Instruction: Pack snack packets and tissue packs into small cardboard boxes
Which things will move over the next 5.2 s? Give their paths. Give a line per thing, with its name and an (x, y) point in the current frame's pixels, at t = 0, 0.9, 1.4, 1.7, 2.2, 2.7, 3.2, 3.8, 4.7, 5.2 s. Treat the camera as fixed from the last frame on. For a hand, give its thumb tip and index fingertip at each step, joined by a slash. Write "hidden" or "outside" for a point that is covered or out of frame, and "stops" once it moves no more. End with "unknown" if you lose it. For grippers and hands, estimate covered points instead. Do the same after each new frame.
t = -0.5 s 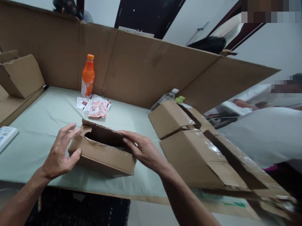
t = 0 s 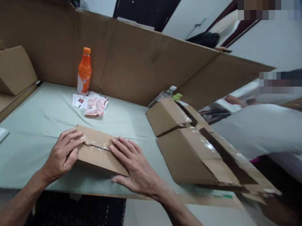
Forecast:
small taped cardboard box: (98, 151) (153, 112) (151, 115) stops
small cardboard box with torn flap: (14, 70) (14, 70) (14, 70) outside (14, 77) hidden (60, 106) hidden (72, 128) (77, 124)
pink snack packet: (95, 106) (95, 106) (95, 106) (95, 106) (95, 106) (95, 106) (92, 108) (77, 128) (87, 147) (87, 147)
white snack packet with brown squares: (98, 97) (98, 97) (98, 97) (98, 97) (98, 97) (98, 97) (98, 97) (98, 97) (98, 97) (94, 107)
left hand: (74, 147)/(85, 141) (84, 146)/(86, 142) (75, 149)/(78, 139) (14, 92)/(4, 77) (6, 84)/(8, 90) (33, 152)/(47, 156) (42, 149)/(53, 149) (43, 149)/(51, 151) unknown
right hand: (109, 178)/(106, 146) (154, 113)/(159, 109) (95, 151)/(93, 142) (77, 174)/(68, 159) (80, 162)/(74, 154) (107, 125)/(106, 124) (94, 105)/(95, 106) (87, 132)/(83, 134) (96, 97)/(95, 96) (94, 106)/(94, 105)

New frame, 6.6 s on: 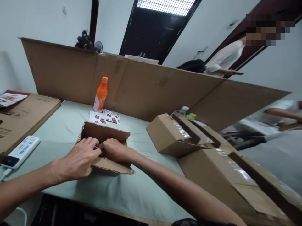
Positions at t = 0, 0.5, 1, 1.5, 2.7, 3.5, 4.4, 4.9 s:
small cardboard box with torn flap: (105, 149) (107, 156) (107, 153) (108, 150) (105, 149) (106, 149) (136, 157) (193, 167)
white snack packet with brown squares: (101, 151) (105, 146) (105, 146) (105, 146) (105, 146) hidden hidden hidden
white snack packet with brown squares: (111, 117) (111, 117) (114, 120) (119, 127) (101, 151) hidden hidden hidden
left hand: (87, 161)/(95, 158) (87, 170)/(98, 162) unknown
right hand: (104, 155)/(102, 155) (120, 109)/(117, 110) (113, 118)/(115, 117) (121, 127)/(123, 127) (114, 154)/(109, 156) (120, 135)/(115, 129) (151, 175)/(149, 156) (200, 177)/(217, 171)

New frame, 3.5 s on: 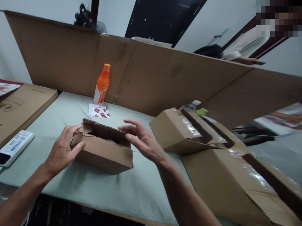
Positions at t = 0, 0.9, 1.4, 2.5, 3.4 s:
small cardboard box with torn flap: (104, 148) (137, 155) (199, 167) (170, 147) (170, 147)
white snack packet with brown squares: (99, 111) (99, 111) (99, 111) (97, 112) (120, 105)
left hand: (80, 141)/(82, 130) (96, 149)/(99, 134) (103, 167)/(111, 156) (88, 138)/(89, 131) (87, 131)/(88, 125)
right hand: (120, 133)/(115, 126) (153, 176)/(152, 156) (206, 179)/(227, 173) (100, 124)/(99, 118) (127, 131)/(128, 124)

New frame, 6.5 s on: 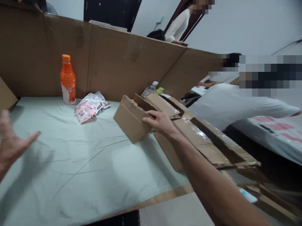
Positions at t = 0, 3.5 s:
left hand: (42, 134)/(27, 111) (85, 164)/(89, 145)
right hand: (143, 119)/(141, 118) (181, 143)/(177, 141)

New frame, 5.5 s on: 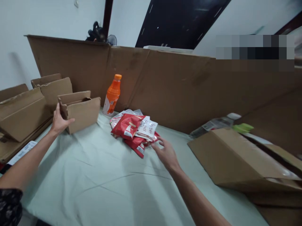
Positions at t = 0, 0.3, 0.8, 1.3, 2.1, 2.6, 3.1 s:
long taped cardboard box: (81, 112) (78, 97) stops
small brown cardboard box: (231, 158) (231, 158) (246, 156) (242, 161) outside outside outside
left hand: (77, 117)/(59, 101) (81, 100)/(66, 95) (113, 135)/(104, 119) (114, 145)/(108, 128) outside/(137, 162) outside/(138, 167) outside/(130, 171)
right hand: (151, 144)/(153, 138) (182, 171)/(180, 165) outside (262, 167)/(250, 162) outside unknown

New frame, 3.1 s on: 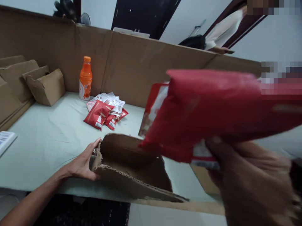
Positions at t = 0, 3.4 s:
small brown cardboard box: (132, 168) (21, 108)
long worn cardboard box: (205, 179) (110, 159)
bunch of red snack packets: (208, 116) (107, 101)
left hand: (97, 180)/(98, 139) (77, 175)/(75, 138)
right hand: (197, 138)/(194, 142) (129, 108)/(128, 107)

